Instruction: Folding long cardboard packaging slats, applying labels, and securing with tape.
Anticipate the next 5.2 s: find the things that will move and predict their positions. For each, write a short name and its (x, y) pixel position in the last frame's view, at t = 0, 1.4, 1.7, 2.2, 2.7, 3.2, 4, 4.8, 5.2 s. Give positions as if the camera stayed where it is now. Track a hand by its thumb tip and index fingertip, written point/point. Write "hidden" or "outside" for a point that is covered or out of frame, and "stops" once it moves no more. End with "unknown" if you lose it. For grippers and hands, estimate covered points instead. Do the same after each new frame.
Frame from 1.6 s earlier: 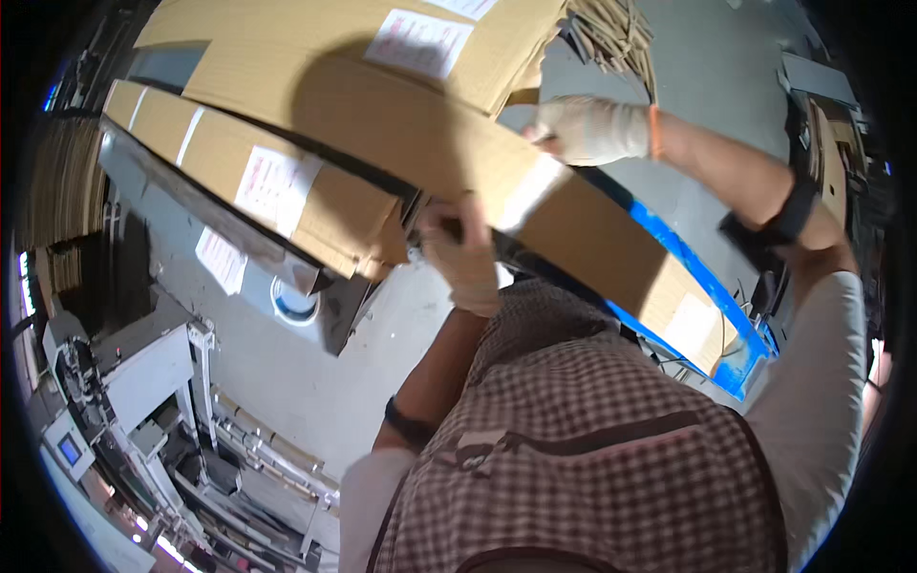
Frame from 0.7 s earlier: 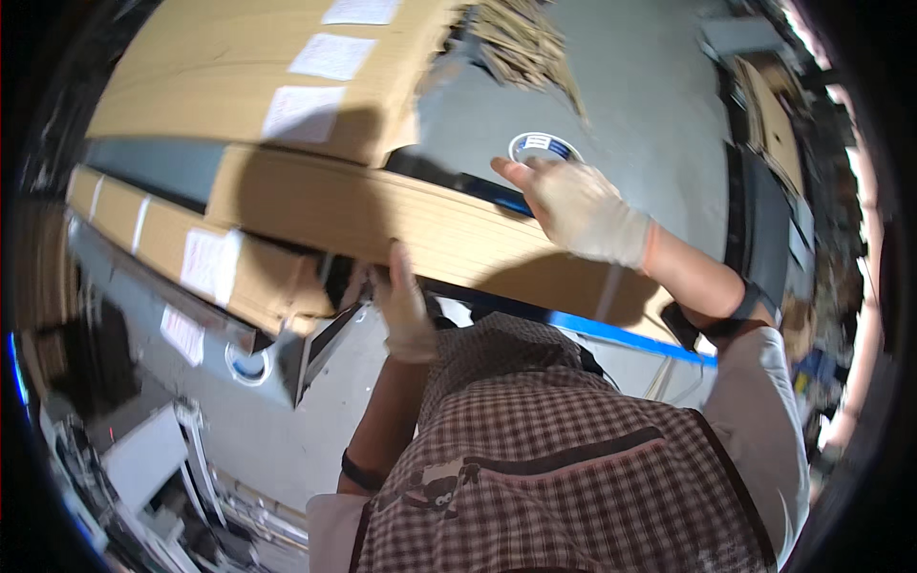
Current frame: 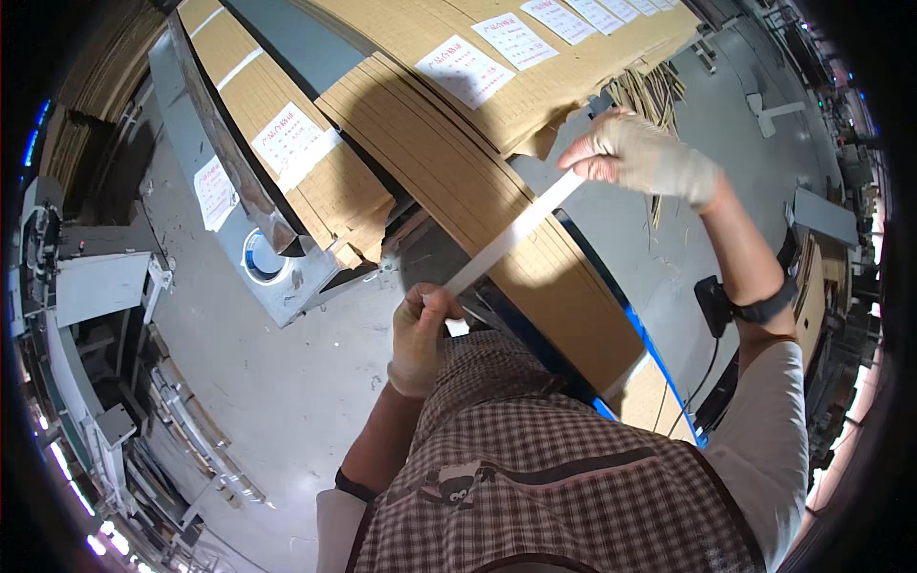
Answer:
long bundle of cardboard slats: (494, 236) (527, 252) (584, 317) (595, 354) (595, 354) (595, 354) (619, 362) (489, 464) (432, 439)
roll of white tape: (609, 126) hidden (574, 206) (599, 146) (516, 226) hidden hidden hidden hidden
left hand: (435, 292)/(448, 300) (487, 262)/(466, 259) (517, 258)/(449, 237) (453, 292)/(458, 303) (460, 276)/(485, 266) (530, 242)/(508, 204) (631, 456)/(671, 422) (463, 506)/(440, 446) (387, 484)/(377, 430)
right hand: (568, 196)/(562, 180) (574, 214)/(567, 214) (570, 231)/(554, 223) (574, 186)/(557, 180) (493, 284)/(500, 249) (526, 244)/(520, 220) (625, 518)/(609, 479) (474, 494)/(496, 413) (442, 455)/(422, 422)

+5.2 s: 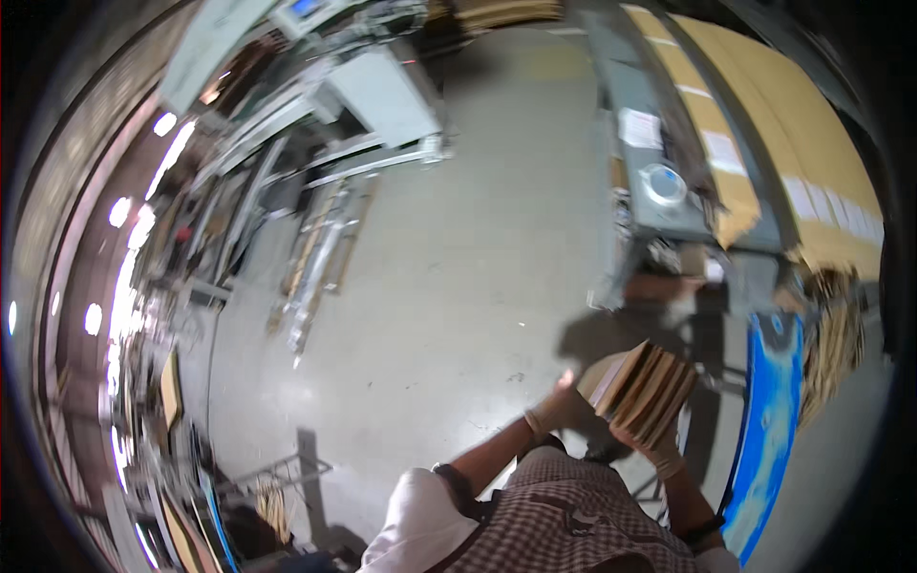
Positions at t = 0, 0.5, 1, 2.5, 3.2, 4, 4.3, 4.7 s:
long bundle of cardboard slats: (640, 391) (641, 257) (692, 85) (714, 91) stops
long bundle of cardboard slats: (759, 143) (759, 143) (759, 143) (755, 154) (750, 190) (762, 187) stops
roll of white tape: hidden hidden (746, 166) (816, 215) (802, 290) (801, 295) (812, 278) (806, 275)
left hand: (575, 396)/(596, 358) (648, 278)/(599, 268) (691, 83)/(655, 77) (767, 245)/(749, 252) (775, 284)/(752, 266) (763, 287)/(757, 298) (771, 292)/(773, 294) (798, 286)/(796, 286)
right hand: (632, 413)/(629, 383) (787, 369)/(750, 331) (741, 174)/(738, 157) (806, 222)/(799, 209) (792, 306)/(788, 301) (798, 299)/(794, 299) (798, 281)/(803, 274) (806, 283)/(808, 255)

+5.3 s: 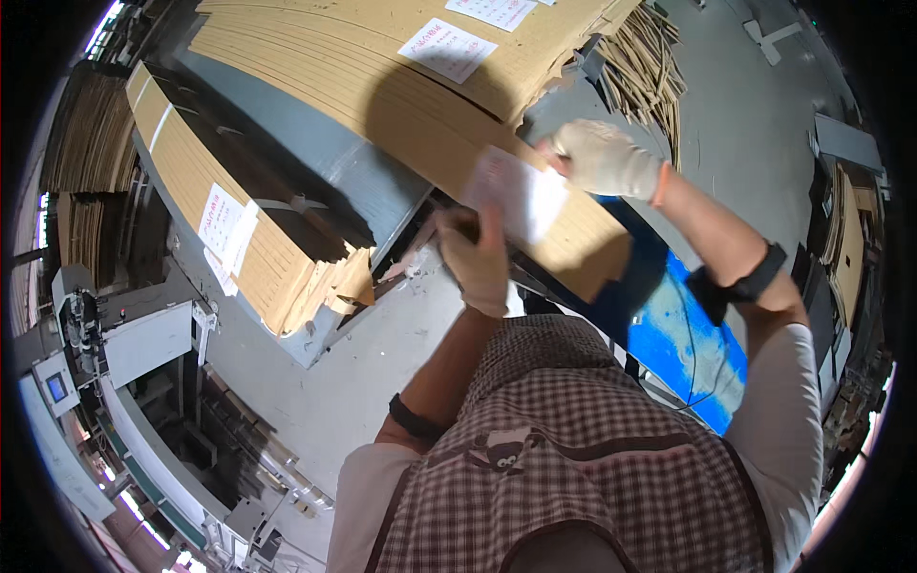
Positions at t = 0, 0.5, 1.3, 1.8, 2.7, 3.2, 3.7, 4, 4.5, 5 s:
long bundle of cardboard slats: (401, 115) (479, 158) (457, 147) (457, 147) (457, 147) (471, 145) (504, 183) (522, 208) (516, 202) (515, 191)
roll of white tape: hidden hidden (457, 229) (590, 101) (507, 183) (569, 181) (617, 181) (641, 182) (631, 147) (563, 155)
left hand: (499, 214)/(485, 222) (507, 182)/(469, 186) (435, 294)/(417, 250) (473, 243)/(480, 250) (512, 201)/(513, 207) (562, 206)/(509, 141) (478, 224)/(464, 217) (473, 187)/(455, 178) (505, 201)/(482, 193) (513, 198)/(465, 206)
right hand: (571, 163)/(560, 163) (540, 199)/(540, 159) (446, 310)/(396, 280) (575, 136)/(567, 135) (500, 230)/(476, 134) (552, 157)/(545, 148) (537, 161)/(547, 161) (619, 222)/(626, 199) (580, 195)/(598, 149) (542, 165)/(554, 159)

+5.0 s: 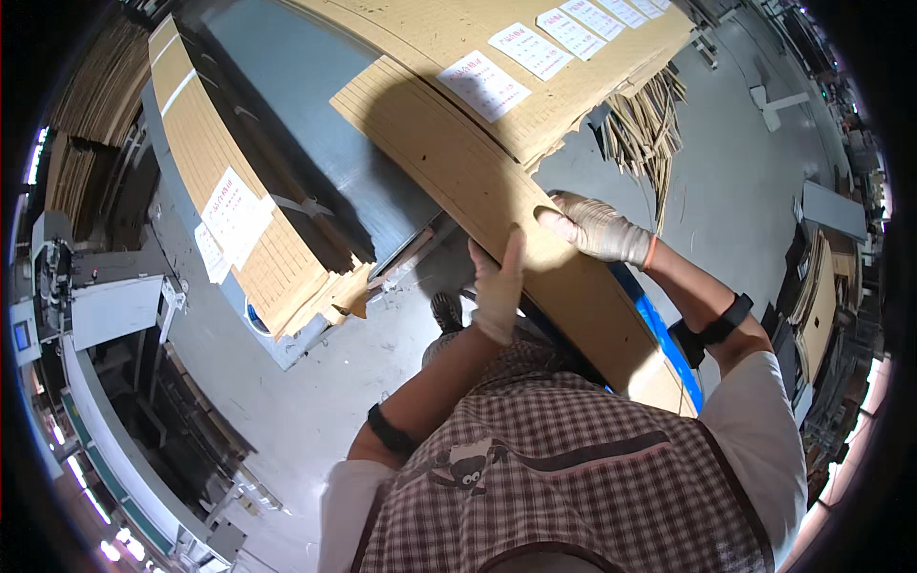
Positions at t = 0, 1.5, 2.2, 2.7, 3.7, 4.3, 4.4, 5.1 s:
long bundle of cardboard slats: (516, 229) (544, 265) (592, 314) (607, 344) (607, 344) (607, 344) (607, 344) (634, 442)
roll of white tape: (569, 205) (549, 229) (579, 198) (556, 268) (534, 252) hidden hidden hidden
left hand: (516, 237)/(465, 235) (566, 242)/(534, 202) (527, 238)/(462, 227) (542, 307)/(515, 283) (545, 275)/(538, 257) (565, 254)/(567, 216) (623, 341)/(635, 310) (562, 502)/(637, 465)
right hand: (549, 212)/(558, 206) (563, 236)/(540, 202) (588, 222)/(579, 216) (561, 311)/(520, 293) (534, 285)/(517, 226) (581, 201)/(574, 195) (646, 212)/(641, 219) outside/(726, 535)

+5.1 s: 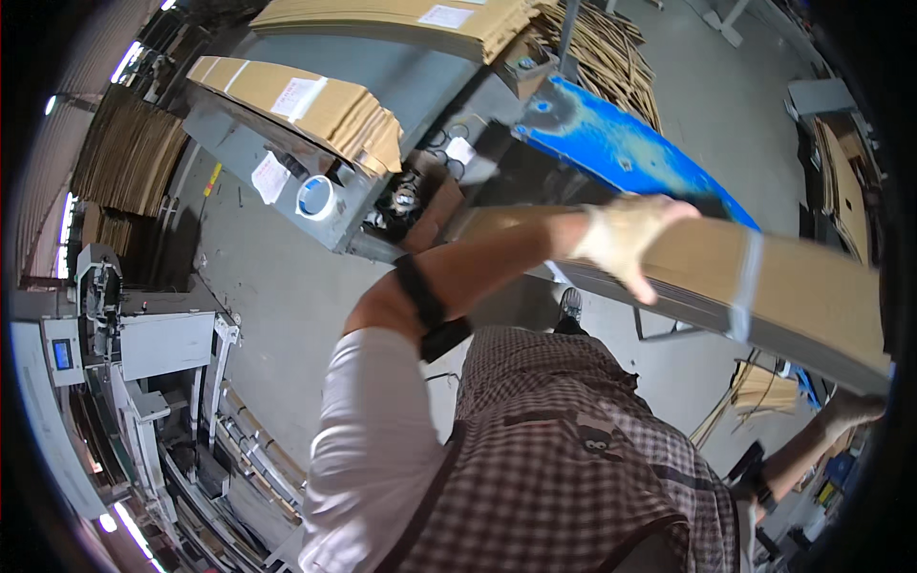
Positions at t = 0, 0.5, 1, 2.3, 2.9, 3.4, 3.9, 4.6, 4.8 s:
long bundle of cardboard slats: (702, 272) (615, 274) (560, 321) (552, 324) (504, 321) (423, 312) (392, 48) (315, 69) (317, 63)
roll of white tape: hidden (667, 311) (619, 276) (579, 192) (574, 204) (570, 214) (611, 124) (577, 75) (569, 65)
left hand: (643, 299)/(693, 213) (591, 338)/(548, 237) (522, 320)/(520, 292) (502, 258)/(513, 253) (447, 297)/(496, 286) (372, 316)/(372, 297) (418, 72)/(400, 80) (438, 151)/(443, 150) (462, 117)/(461, 114)
right hand: (852, 368)/(852, 319) (626, 321)/(610, 218) (606, 321)/(591, 262) (548, 243)/(550, 246) (492, 271)/(497, 281) (573, 261)/(533, 227) (627, 173)/(590, 137) (408, 83)/(412, 85) (527, 85)/(537, 76)

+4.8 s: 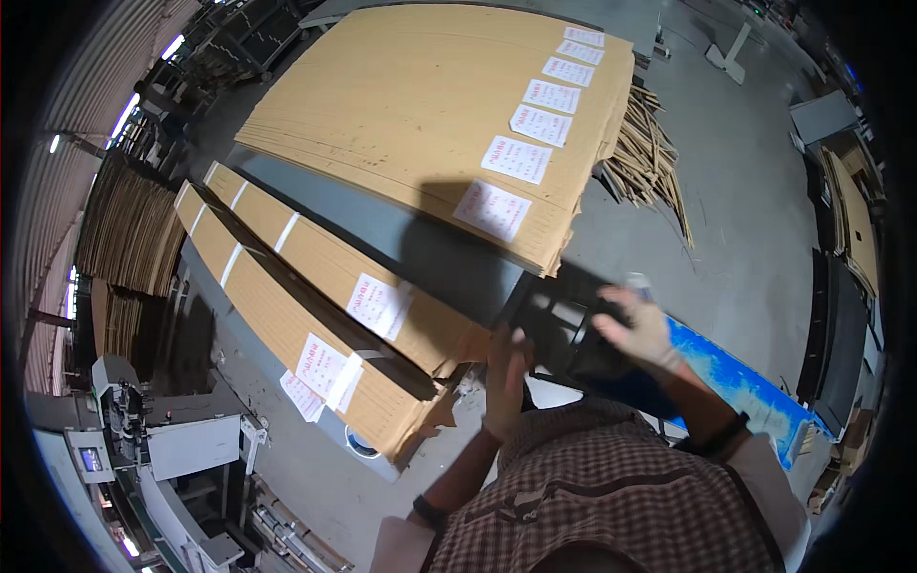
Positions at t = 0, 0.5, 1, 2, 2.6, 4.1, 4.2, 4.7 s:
long bundle of cardboard slats: (380, 165) (394, 161) (407, 176) (529, 190) (529, 190) (566, 249) (571, 246) (532, 253)
roll of white tape: (638, 291) (689, 270) (533, 168) (641, 198) hidden hidden hidden hidden
left hand: (513, 357)/(508, 337) (493, 229)/(494, 236) (502, 247)/(490, 275) (580, 297)/(541, 295) (570, 309)/(574, 296) (615, 294)/(574, 293) (617, 283)/(582, 282) (555, 263)/(525, 286)
right hand: (590, 328)/(597, 298) (667, 290)/(674, 271) (525, 189)/(505, 177) (647, 244)/(612, 226) (590, 256)/(589, 261) (662, 224)/(642, 216) (637, 207)/(621, 200) (588, 276)/(605, 250)

